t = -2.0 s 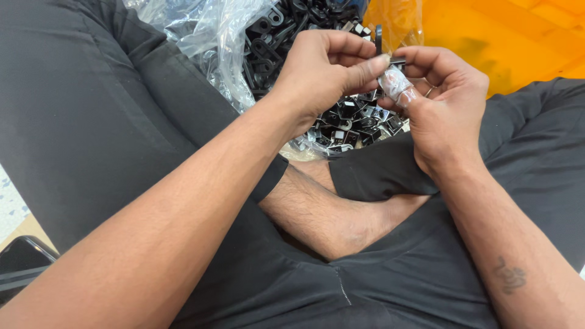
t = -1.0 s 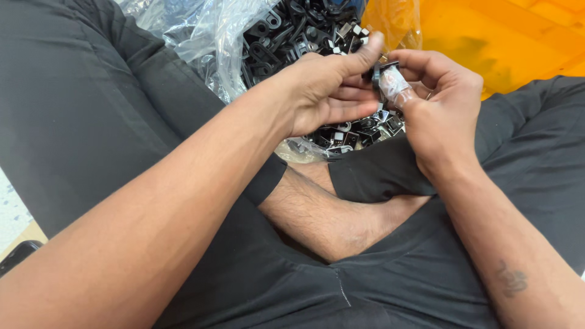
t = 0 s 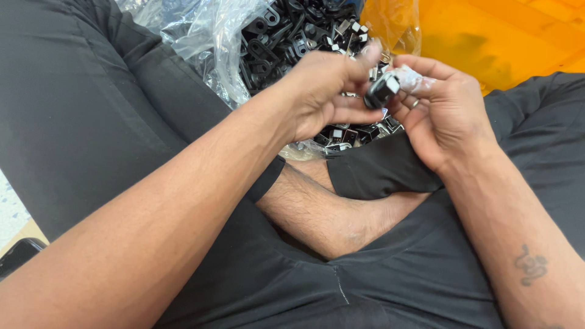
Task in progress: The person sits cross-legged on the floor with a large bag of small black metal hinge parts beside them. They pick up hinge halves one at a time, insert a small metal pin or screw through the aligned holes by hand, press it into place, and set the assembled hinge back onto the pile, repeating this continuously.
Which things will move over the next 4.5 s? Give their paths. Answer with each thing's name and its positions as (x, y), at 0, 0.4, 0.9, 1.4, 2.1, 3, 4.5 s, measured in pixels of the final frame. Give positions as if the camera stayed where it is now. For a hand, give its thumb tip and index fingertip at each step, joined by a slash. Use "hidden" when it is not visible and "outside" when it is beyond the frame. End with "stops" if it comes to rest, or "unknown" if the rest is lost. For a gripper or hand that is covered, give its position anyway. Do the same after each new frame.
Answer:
black metal hinge bracket: (388, 87) (383, 79) (390, 96) (380, 112) (364, 60) (369, 78) hidden
black oblong link with holes: (373, 98) (377, 95) (377, 102) (367, 112) (352, 65) (359, 80) hidden
left hand: (373, 54)/(369, 79) (373, 60)/(381, 65) (384, 73)/(382, 76) (383, 91)/(373, 85) (381, 74)/(373, 58) (381, 97)/(388, 83) (414, 103)/(392, 107)
right hand: (407, 73)/(400, 59) (402, 69)/(392, 63) (396, 62)/(390, 56) (391, 71)/(386, 65) (394, 75)/(386, 68) (383, 72)/(378, 59) unknown

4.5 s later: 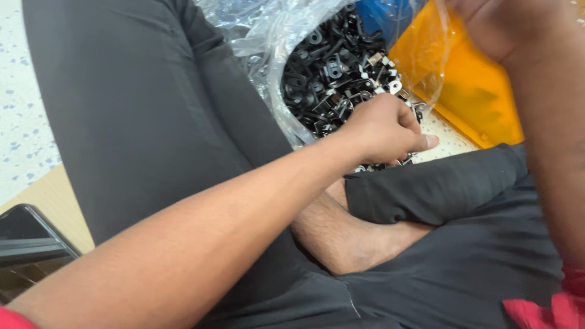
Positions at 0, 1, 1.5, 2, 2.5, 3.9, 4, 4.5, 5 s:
black metal hinge bracket: hidden hidden hidden (407, 93) (408, 102) (411, 123) (414, 121) (421, 97) (417, 87)
black oblong link with holes: hidden (375, 38) (389, 101) (383, 85) (390, 85) (424, 103) (424, 99) (402, 103) (401, 84)
left hand: (435, 144)/(412, 143) (412, 107)/(400, 110) (395, 87)/(380, 92) (381, 89)/(385, 78) (394, 96)/(395, 76) (416, 106)/(420, 85) (420, 101)/(417, 84) (417, 95)/(405, 102) (410, 81)/(411, 78)

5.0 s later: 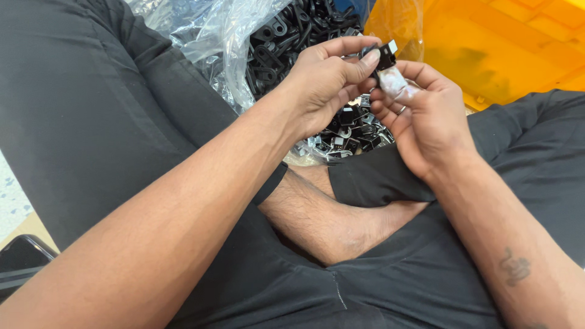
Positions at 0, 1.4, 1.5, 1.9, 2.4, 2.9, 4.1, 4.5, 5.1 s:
black metal hinge bracket: (387, 55) (381, 108) (378, 109) (374, 56) (357, 57) (374, 76) (390, 8) hidden hidden
black oblong link with holes: (369, 55) (369, 104) (366, 106) (361, 59) (346, 61) (364, 77) hidden hidden hidden
left hand: (376, 50)/(380, 47) (383, 85)/(375, 79) (380, 85)/(371, 80) (387, 59)/(378, 60) (372, 71)/(374, 52) (385, 93)/(393, 74) (393, 103)/(363, 81) (415, 122)/(387, 117) (371, 57)/(359, 72)
right hand: (397, 75)/(389, 64) (397, 62)/(393, 55) (395, 63)/(386, 61) (403, 69)/(395, 60) (401, 64)/(392, 62) (388, 69)/(383, 56) (440, 2)/(428, 3) (346, 47)/(337, 27) (364, 34)/(362, 23)

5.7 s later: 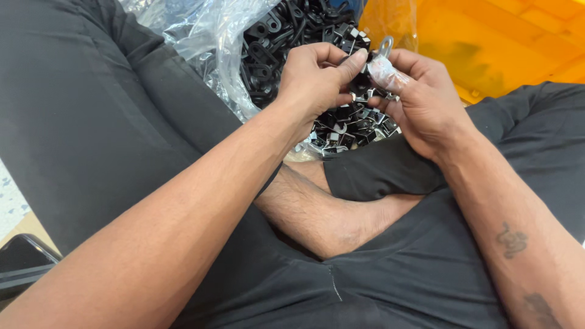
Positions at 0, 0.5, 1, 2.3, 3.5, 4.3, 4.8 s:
black metal hinge bracket: (362, 78) (391, 49) (367, 67) (378, 67) (381, 51) (370, 71) (377, 86)
black oblong link with holes: (384, 50) (346, 81) (348, 72) (372, 47) (360, 63) (366, 87) (366, 92)
left hand: (364, 54)/(355, 72) (344, 58)/(340, 76) (344, 51)/(339, 69) (375, 62)/(367, 38) (370, 51)/(369, 48) (363, 49)/(364, 58) (372, 62)/(371, 66)
right hand: (378, 64)/(368, 56) (396, 56)/(406, 43) (367, 82)/(372, 57) (386, 72)/(373, 60) (381, 64)/(383, 47) (394, 58)/(383, 51) (390, 56)/(382, 51)

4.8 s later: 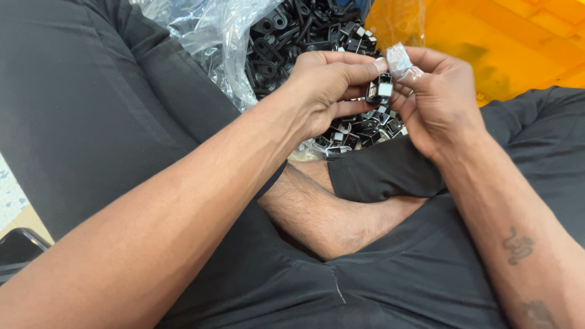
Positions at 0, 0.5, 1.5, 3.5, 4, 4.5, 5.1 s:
black metal hinge bracket: (384, 89) (377, 106) (358, 52) hidden hidden hidden hidden
black oblong link with holes: (372, 94) (364, 103) (347, 58) hidden hidden hidden hidden
left hand: (380, 64)/(378, 68) (383, 81)/(372, 75) (376, 68)/(374, 43) (406, 88)/(378, 89) (421, 98)/(391, 99) (416, 109)/(388, 94) (382, 74)/(365, 50)

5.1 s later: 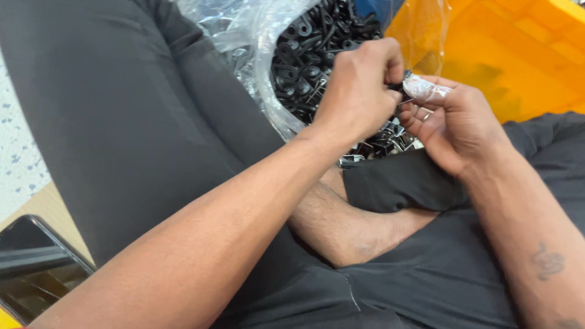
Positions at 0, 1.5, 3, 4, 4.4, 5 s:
black metal hinge bracket: (405, 91) (394, 80) (411, 70) (409, 84) (412, 79) (407, 100)
black oblong link with holes: (398, 87) (379, 75) (391, 75) (397, 97) (401, 91) (394, 100)
left hand: (402, 90)/(387, 67) (376, 76)/(374, 72) (406, 71)/(395, 72) (402, 67)/(403, 73) (403, 59)/(408, 64) (406, 79)/(400, 76)
right hand: (418, 86)/(407, 79) (402, 94)/(402, 71) (408, 82)/(407, 62) (439, 64)/(430, 55) (427, 69)/(414, 61) (428, 61)/(421, 57)

